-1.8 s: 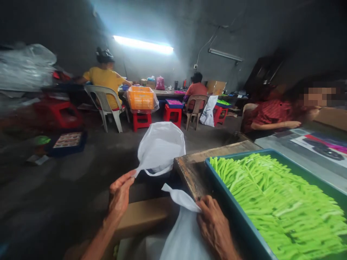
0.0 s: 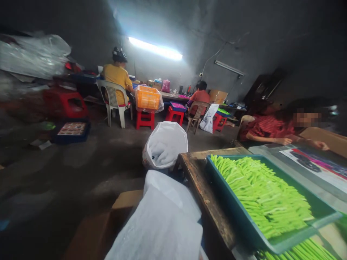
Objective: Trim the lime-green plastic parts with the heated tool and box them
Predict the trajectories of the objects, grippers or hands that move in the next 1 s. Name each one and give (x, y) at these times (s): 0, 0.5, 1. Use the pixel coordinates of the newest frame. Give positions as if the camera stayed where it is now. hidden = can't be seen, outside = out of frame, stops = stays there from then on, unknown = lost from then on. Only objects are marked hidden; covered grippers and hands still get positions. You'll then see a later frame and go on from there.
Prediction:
large white foam sheet: hidden (153, 130) (157, 156)

